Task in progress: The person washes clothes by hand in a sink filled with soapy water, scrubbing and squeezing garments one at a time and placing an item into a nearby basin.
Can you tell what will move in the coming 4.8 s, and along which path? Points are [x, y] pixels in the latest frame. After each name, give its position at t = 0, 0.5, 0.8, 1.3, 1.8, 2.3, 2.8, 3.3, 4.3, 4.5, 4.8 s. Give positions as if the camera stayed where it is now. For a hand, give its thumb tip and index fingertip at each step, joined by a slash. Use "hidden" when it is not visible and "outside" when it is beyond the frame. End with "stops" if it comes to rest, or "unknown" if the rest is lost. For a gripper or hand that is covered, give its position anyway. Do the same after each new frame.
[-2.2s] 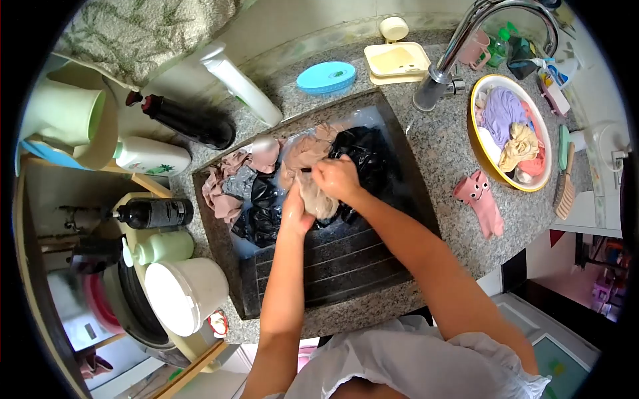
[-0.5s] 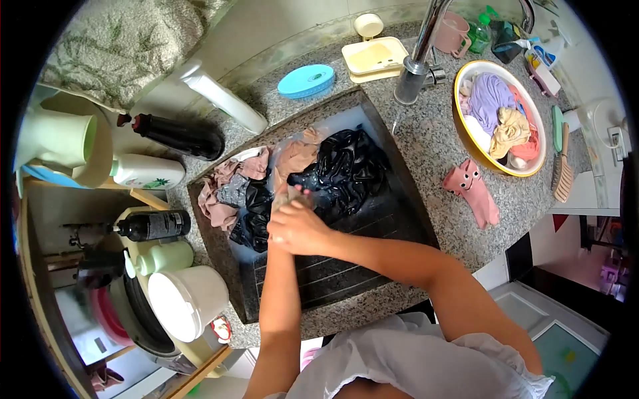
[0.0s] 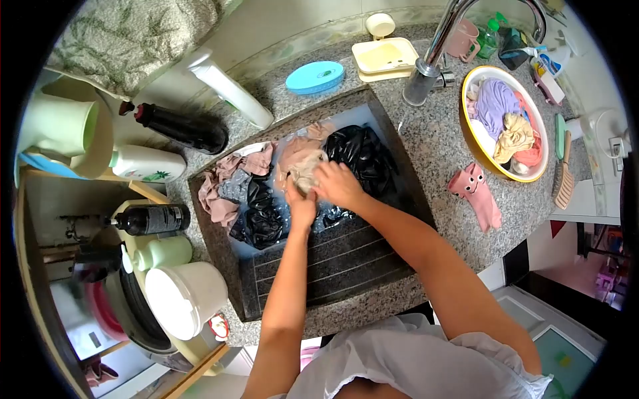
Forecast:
beige garment: [307, 176] [288, 194] [311, 203] [317, 196] [307, 203] [319, 191] [301, 204] [319, 234] [471, 118] [494, 109] [489, 112]
grey patterned shorts: [235, 186] [235, 186] [235, 186] [235, 186] [235, 186] [235, 186] [235, 186] [235, 186] [235, 185] [243, 176] [259, 188]
left hand: [312, 189]/[300, 177] [283, 179]/[301, 177] [299, 182]/[309, 177] [308, 187]/[313, 187] [293, 176]/[306, 174] [308, 192]/[307, 184] [278, 186]/[302, 178] [338, 227]/[336, 223] [256, 205]/[244, 184] [239, 196]/[228, 178] [247, 205]/[245, 199]
right hand: [319, 184]/[317, 171] [276, 232]/[276, 225] [304, 180]/[309, 179] [313, 190]/[310, 180] [298, 188]/[302, 181] [327, 187]/[321, 180] [303, 204]/[292, 187] [320, 217]/[304, 212] [459, 139]/[461, 115] [503, 132]/[526, 102] [452, 166]/[453, 140]

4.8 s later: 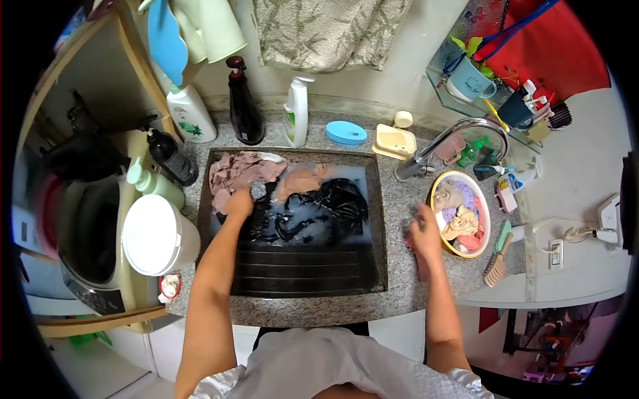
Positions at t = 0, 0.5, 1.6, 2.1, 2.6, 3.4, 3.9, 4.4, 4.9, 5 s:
grey patterned shorts: [257, 191] [289, 183] [328, 199] [331, 204] [317, 240] [315, 229] [298, 162] [301, 164] [310, 236] [308, 248]
left hand: [247, 196]/[246, 192] [271, 182]/[271, 173] [311, 212]/[311, 186] [285, 208]/[280, 201] [275, 258]/[276, 253] [298, 213]/[299, 205] [293, 73]/[294, 68] [199, 130]/[205, 114] [262, 264]/[261, 258] [268, 290]/[271, 280]
right hand: [414, 221]/[419, 206] [307, 194]/[310, 172] [347, 175]/[342, 175] [392, 176]/[387, 178] [356, 256]/[353, 254] [333, 221]/[331, 210] [348, 185]/[345, 168] [392, 131]/[387, 111] [361, 260]/[366, 257] [354, 281]/[353, 278]

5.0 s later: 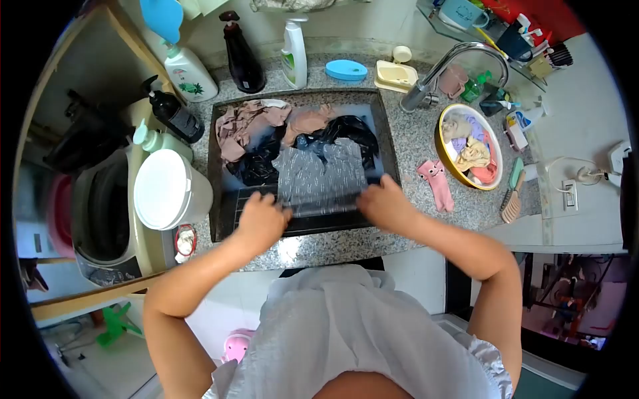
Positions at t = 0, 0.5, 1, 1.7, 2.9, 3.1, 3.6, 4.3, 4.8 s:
grey patterned shorts: [319, 180] [326, 173] [316, 158] [314, 169] [315, 55] [302, 119] [317, 159] [313, 142] [312, 159]
left hand: [283, 224]/[285, 214] [277, 211]/[276, 195] [303, 168]/[294, 157] [300, 164]/[295, 160] [314, 14]/[306, 11] [270, 111]/[261, 105] [314, 161]/[307, 156] [297, 142]/[298, 139] [304, 169]/[301, 146]
right hand: [369, 209]/[368, 206] [375, 203]/[374, 196] [336, 161]/[330, 151] [326, 162]/[324, 158] [314, 110]/[316, 94] [334, 134]/[337, 118] [323, 159]/[320, 153] [292, 152]/[293, 146] [324, 156]/[317, 150]

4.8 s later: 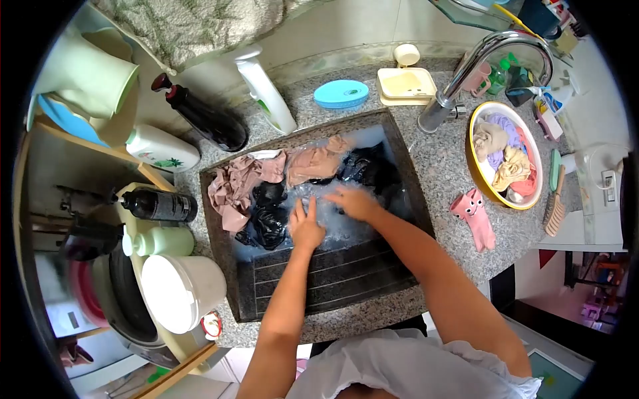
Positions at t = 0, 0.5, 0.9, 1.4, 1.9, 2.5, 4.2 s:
grey patterned shorts: [326, 209] [309, 201] [318, 203] [317, 203] [313, 219] [317, 202] [304, 216]
left hand: [319, 222]/[309, 196] [292, 186]/[305, 188] [301, 201]/[303, 199] [305, 193]/[303, 191] [303, 198]/[313, 194] [304, 195]/[302, 194] [298, 198]/[309, 193]
right hand: [339, 203]/[330, 196] [282, 260]/[275, 252] [336, 186]/[335, 176] [319, 197]/[313, 193] [316, 196]/[315, 190] [331, 187]/[325, 182] [298, 204]/[301, 196]

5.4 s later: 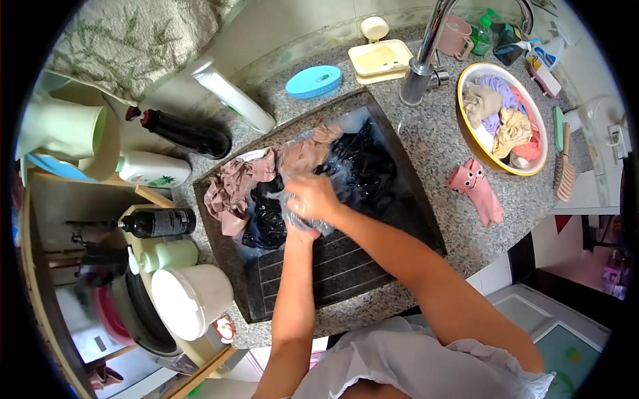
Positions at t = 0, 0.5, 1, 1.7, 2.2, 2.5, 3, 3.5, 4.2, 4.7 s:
grey patterned shorts: [301, 213] [324, 200] [291, 200] [322, 196] [292, 198] [297, 216] [320, 195] [297, 199] [321, 192] [293, 197]
left hand: [292, 198]/[304, 189] [320, 207]/[305, 183] [278, 185]/[299, 178] [311, 204]/[298, 185] [281, 178]/[302, 176] [285, 187]/[305, 182] [318, 214]/[317, 191] [281, 178]/[302, 179] [309, 205]/[307, 185] [285, 189]/[294, 180]
right hand: [290, 203]/[290, 193] [333, 193]/[322, 192] [271, 263]/[260, 260] [334, 188]/[324, 185] [273, 265]/[262, 263] [289, 208]/[290, 200] [334, 187]/[324, 182] [279, 256]/[274, 251] [335, 186]/[324, 180] [282, 236]/[275, 229]

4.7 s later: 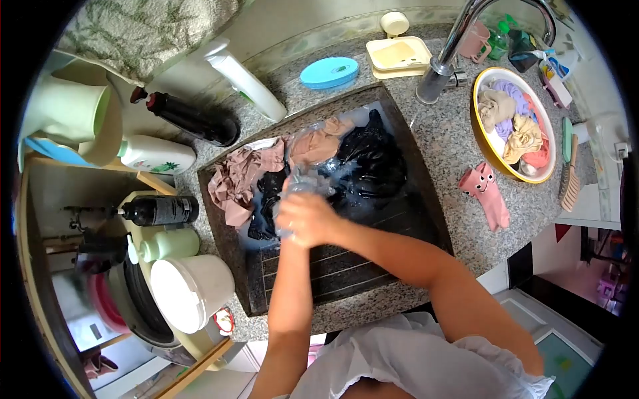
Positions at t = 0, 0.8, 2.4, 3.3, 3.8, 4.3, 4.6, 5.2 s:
grey patterned shorts: [303, 190] [317, 185] [303, 191] [297, 204] [319, 195] [326, 181] [309, 188] [317, 180]
left hand: [294, 180]/[304, 172] [305, 184]/[303, 177] [296, 181]/[301, 174] [299, 174]/[312, 172] [306, 178]/[319, 174] [320, 192]/[311, 175] [292, 171]/[305, 164] [310, 191]/[300, 175]
right hand: [290, 229]/[283, 222] [328, 172]/[321, 167] [294, 227]/[289, 222] [306, 205]/[296, 202] [319, 171]/[316, 160] [338, 168]/[330, 160] [289, 244]/[279, 239] [341, 169]/[334, 162]

